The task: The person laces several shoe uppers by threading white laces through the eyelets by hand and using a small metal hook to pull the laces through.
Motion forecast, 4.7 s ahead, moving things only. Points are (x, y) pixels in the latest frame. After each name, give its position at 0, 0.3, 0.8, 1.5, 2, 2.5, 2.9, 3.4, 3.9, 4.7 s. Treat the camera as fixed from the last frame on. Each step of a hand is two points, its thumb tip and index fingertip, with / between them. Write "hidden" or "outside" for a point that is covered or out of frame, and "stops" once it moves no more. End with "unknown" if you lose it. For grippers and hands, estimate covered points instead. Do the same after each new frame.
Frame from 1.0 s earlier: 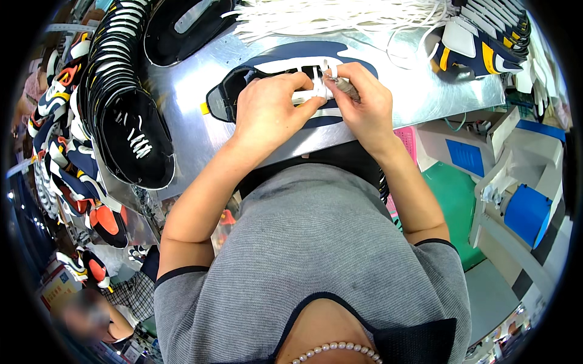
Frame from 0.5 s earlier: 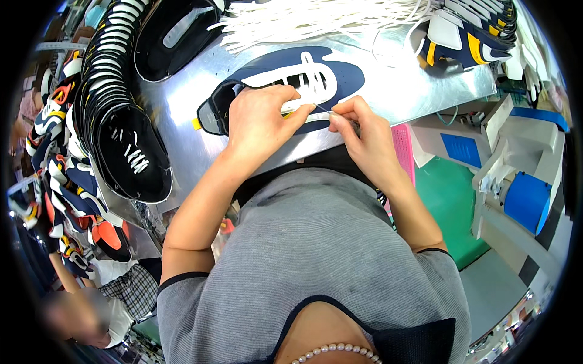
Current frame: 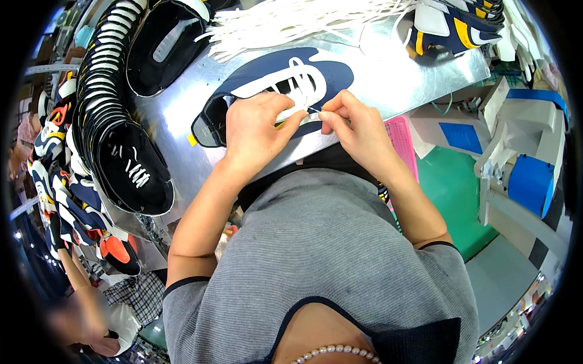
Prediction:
navy, white and yellow shoe upper: (276, 96) (274, 107) (259, 110) (261, 110) (257, 113) (259, 109) (259, 108) (257, 107) (261, 100) (250, 107)
white shoelace: (302, 84) (297, 101) (279, 117) (286, 108) (284, 107) (287, 110) (288, 110) (273, 106) (282, 91) (269, 94)
small metal lacing hook: (332, 116) (322, 119) (287, 104) (320, 66) (292, 80) (299, 79) (305, 79) (286, 104) (298, 133) (286, 104)
left hand: (301, 115)/(288, 108) (295, 125)/(285, 119) (277, 133)/(274, 131) (274, 118)/(255, 89) (276, 102)/(253, 85) (269, 104)/(255, 83) (266, 105)/(242, 75) (270, 108)/(259, 77) (257, 89)/(242, 68) (264, 124)/(250, 113)
right hand: (321, 115)/(328, 115) (323, 118)/(328, 112) (289, 112)/(286, 102) (293, 81)/(291, 71) (277, 88)/(281, 78) (290, 101)/(295, 93) (289, 93)/(293, 81) (284, 107)/(273, 98) (287, 140)/(284, 129) (262, 111)/(269, 107)

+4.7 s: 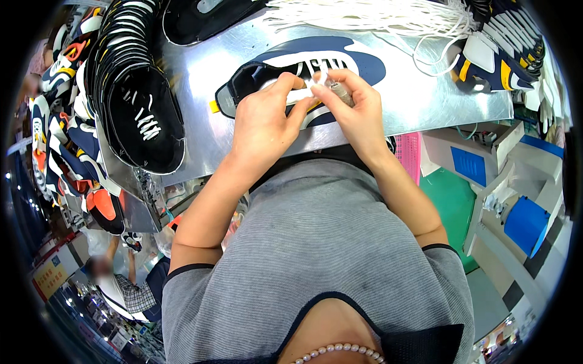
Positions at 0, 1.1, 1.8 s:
navy, white and yellow shoe upper: (299, 82) (307, 87) (292, 111)
white shoelace: (321, 75) (332, 84) (318, 82)
small metal lacing hook: (339, 89) (349, 49) (346, 53)
left hand: (309, 102)/(297, 88) (313, 116)/(309, 89) (250, 143)/(269, 122)
right hand: (314, 89)/(319, 87) (350, 53)/(347, 52) (332, 55)/(328, 48)

